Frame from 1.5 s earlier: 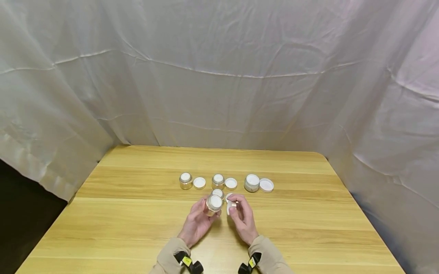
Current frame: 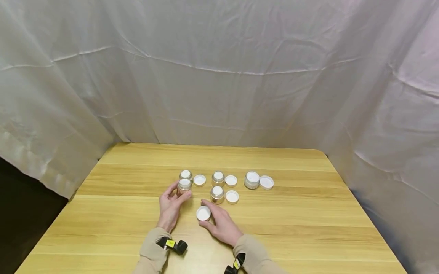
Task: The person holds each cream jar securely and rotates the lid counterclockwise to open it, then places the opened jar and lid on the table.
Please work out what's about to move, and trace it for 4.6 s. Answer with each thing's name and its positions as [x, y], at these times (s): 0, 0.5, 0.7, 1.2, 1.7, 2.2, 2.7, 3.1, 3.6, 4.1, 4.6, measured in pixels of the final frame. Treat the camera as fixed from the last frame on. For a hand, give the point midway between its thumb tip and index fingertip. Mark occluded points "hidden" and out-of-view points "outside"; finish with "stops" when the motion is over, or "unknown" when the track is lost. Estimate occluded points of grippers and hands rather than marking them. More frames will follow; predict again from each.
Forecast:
silver jar lid with white inside: [203, 214] [198, 203] [197, 201] [197, 198] stops
right hand: [202, 211] [198, 200] [198, 197] [198, 193] [198, 196] [205, 207] [236, 200] [249, 194] [249, 195] [248, 195] [255, 195]

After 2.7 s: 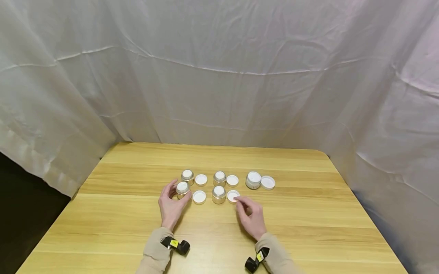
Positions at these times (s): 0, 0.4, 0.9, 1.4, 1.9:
right hand: [237, 200] [250, 194] [250, 195] [250, 195] [257, 195]

